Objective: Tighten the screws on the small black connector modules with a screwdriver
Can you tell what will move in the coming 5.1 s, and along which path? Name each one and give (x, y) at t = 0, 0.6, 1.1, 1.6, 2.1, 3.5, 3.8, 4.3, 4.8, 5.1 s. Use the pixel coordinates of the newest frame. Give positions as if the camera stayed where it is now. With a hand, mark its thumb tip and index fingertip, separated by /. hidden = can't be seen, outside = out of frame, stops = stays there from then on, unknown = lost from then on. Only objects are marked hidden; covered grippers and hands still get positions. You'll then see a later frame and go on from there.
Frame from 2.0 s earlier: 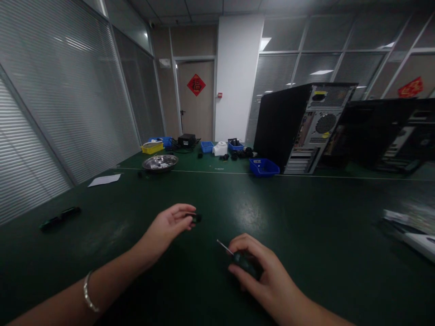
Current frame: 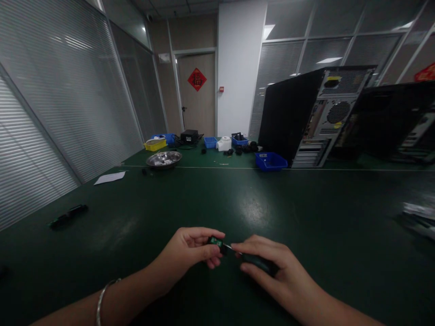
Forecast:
small green circuit board: (215, 242) (220, 244) (221, 245) (221, 248) (222, 250) hidden (218, 244) stops
left hand: (223, 251)/(225, 238) (221, 246)/(225, 237) (222, 247)/(226, 238) (222, 248)/(227, 242) (222, 251)/(228, 244) (222, 247)/(223, 238) (220, 247)/(229, 235) (223, 255)/(232, 244) (227, 257)/(234, 249) (227, 253)/(233, 245)

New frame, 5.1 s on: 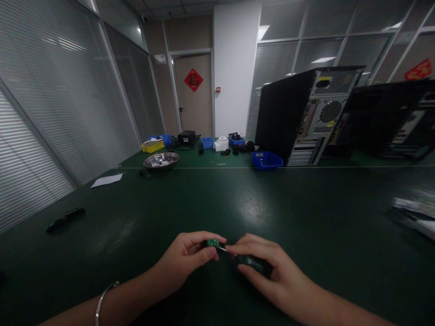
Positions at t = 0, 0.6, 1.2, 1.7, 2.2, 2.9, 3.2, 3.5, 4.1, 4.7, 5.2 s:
green-handled screwdriver: (245, 260) (250, 271) (259, 254) (251, 266) (249, 270) (248, 265) (250, 265) (251, 262) (249, 249) (244, 257) (247, 260)
small black connector housing: (212, 244) (224, 272) (225, 271) (224, 265) (226, 265) (227, 263) (194, 211) (150, 187) (214, 244) (213, 244) (216, 247)
small green circuit board: (213, 243) (227, 272) (239, 259) hidden hidden hidden hidden hidden (213, 245) stops
left hand: (222, 251)/(228, 243) (235, 286)/(236, 292) (230, 288)/(230, 268) (227, 284)/(229, 264) (227, 276)/(238, 246) (237, 283)/(244, 263) (198, 214)/(203, 207) (154, 190)/(158, 185) (218, 250)/(225, 241) (219, 256)/(224, 241) (220, 256)/(226, 245)
right hand: (242, 267)/(224, 250) (240, 278)/(230, 277) (249, 259)/(243, 260) (247, 275)/(240, 279) (245, 279)/(237, 281) (240, 275)/(235, 274) (243, 272)/(236, 271) (244, 270)/(236, 266) (244, 256)/(232, 241) (239, 261)/(222, 243) (239, 264)/(222, 244)

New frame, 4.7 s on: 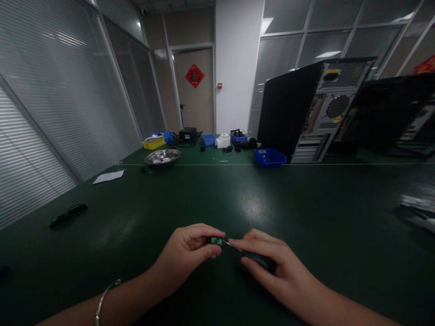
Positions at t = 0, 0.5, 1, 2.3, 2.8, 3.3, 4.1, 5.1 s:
green-handled screwdriver: (249, 255) (251, 258) (253, 262) (252, 261) (251, 262) (254, 260) (251, 229) (249, 236)
small black connector housing: (216, 241) (219, 245) (219, 245) (211, 242) (209, 244) (207, 245) (225, 222) (221, 226)
small green circuit board: (216, 241) (218, 243) (218, 244) hidden hidden hidden (224, 223) (220, 225)
left hand: (222, 253)/(227, 238) (224, 253)/(229, 243) (224, 255)/(230, 244) (214, 247)/(212, 225) unknown
right hand: (243, 258)/(226, 240) (243, 262)/(226, 242) (243, 265)/(223, 245) (240, 266)/(227, 249) (236, 269)/(230, 251) (240, 265)/(234, 248) (242, 232)/(230, 219) (242, 239)/(228, 226)

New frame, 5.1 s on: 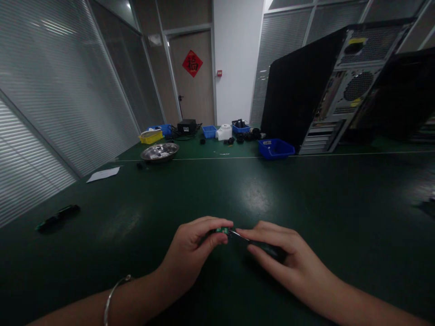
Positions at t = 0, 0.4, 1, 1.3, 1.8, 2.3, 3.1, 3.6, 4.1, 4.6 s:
green-handled screwdriver: (258, 244) (260, 247) (261, 246) (263, 237) (264, 238) (258, 285) (272, 262) (266, 269) (264, 272) (265, 248)
small black connector housing: (223, 232) (224, 235) (224, 232) (230, 263) (237, 290) (227, 269) (240, 265) (242, 267) (238, 255) (188, 197)
small green circuit board: (222, 231) (224, 233) (223, 229) (231, 250) (248, 295) (248, 295) (248, 269) hidden hidden hidden
left hand: (226, 237)/(235, 227) (227, 238)/(236, 231) (226, 232)/(234, 226) (232, 253)/(245, 263) (242, 292)/(260, 286) (236, 301)/(236, 274) (258, 307)/(250, 261) (254, 297)/(245, 258) (258, 268)/(262, 257) (194, 194)/(198, 193)
right hand: (249, 248)/(232, 232) (249, 250)/(231, 233) (249, 247)/(232, 231) (253, 238)/(239, 224) (254, 238)/(240, 226) outside/(249, 291) (249, 279)/(253, 263) (250, 284)/(251, 271) (249, 280)/(241, 274) (256, 253)/(251, 251)

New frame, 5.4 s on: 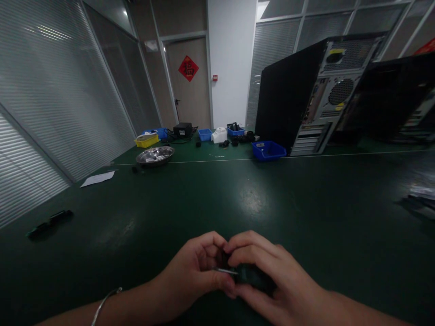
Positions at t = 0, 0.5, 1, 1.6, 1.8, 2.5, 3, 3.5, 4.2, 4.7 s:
green-handled screwdriver: (249, 275) (248, 272) (253, 254) (253, 252) (253, 253) (252, 251) (250, 244) (253, 251) (254, 254) (252, 249)
small black connector housing: (224, 259) (226, 252) (175, 193) (213, 234) (205, 223) (216, 234) (213, 238) (213, 241) (217, 243) (218, 243)
left hand: (242, 290)/(235, 261) (242, 271)/(242, 255) (179, 191)/(183, 186) (219, 232)/(222, 222) (209, 221)/(216, 211) (215, 233)/(227, 223) (219, 244)/(225, 233) (221, 248)/(224, 239) (222, 251)/(226, 239) (223, 253)/(229, 238)
right hand: (238, 289)/(227, 274) (240, 279)/(226, 258) (242, 260)/(228, 244) (240, 258)/(229, 246) (240, 261)/(228, 248) (240, 259)/(227, 244) (244, 249)/(228, 237) (245, 255)/(225, 247) (243, 257)/(225, 249) (244, 255)/(226, 242)

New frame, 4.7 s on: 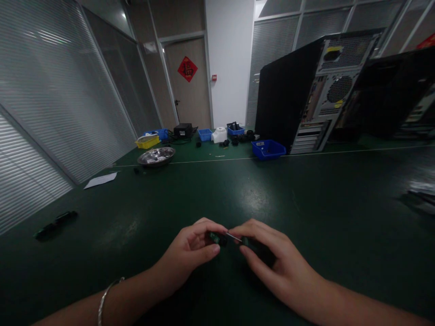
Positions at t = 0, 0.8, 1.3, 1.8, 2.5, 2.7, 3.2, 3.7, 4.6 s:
green-handled screwdriver: (251, 244) (251, 244) (253, 246) (255, 252) (254, 251) (254, 248) (254, 241) (253, 242) (252, 264)
small black connector housing: (218, 239) (220, 238) (216, 233) (216, 239) (218, 241) (217, 237) (225, 296) (221, 284) (215, 234)
small green circuit board: (215, 238) (219, 240) (215, 232) (216, 238) (216, 238) (214, 234) (230, 256) (250, 286) (242, 272)
left hand: (223, 249)/(229, 234) (217, 235)/(228, 229) (221, 238)/(223, 228) (221, 247)/(227, 234) (222, 244)/(228, 235) (220, 240)/(226, 231) (231, 291)/(247, 299) outside/(236, 278) (221, 249)/(220, 224)
right hand: (244, 251)/(227, 238) (242, 250)/(224, 235) (243, 248)/(224, 237) (245, 253)/(223, 243) (244, 253)/(223, 242) (244, 250)/(224, 238) (244, 242)/(229, 234) (245, 246)/(233, 239) (251, 286)/(241, 267)

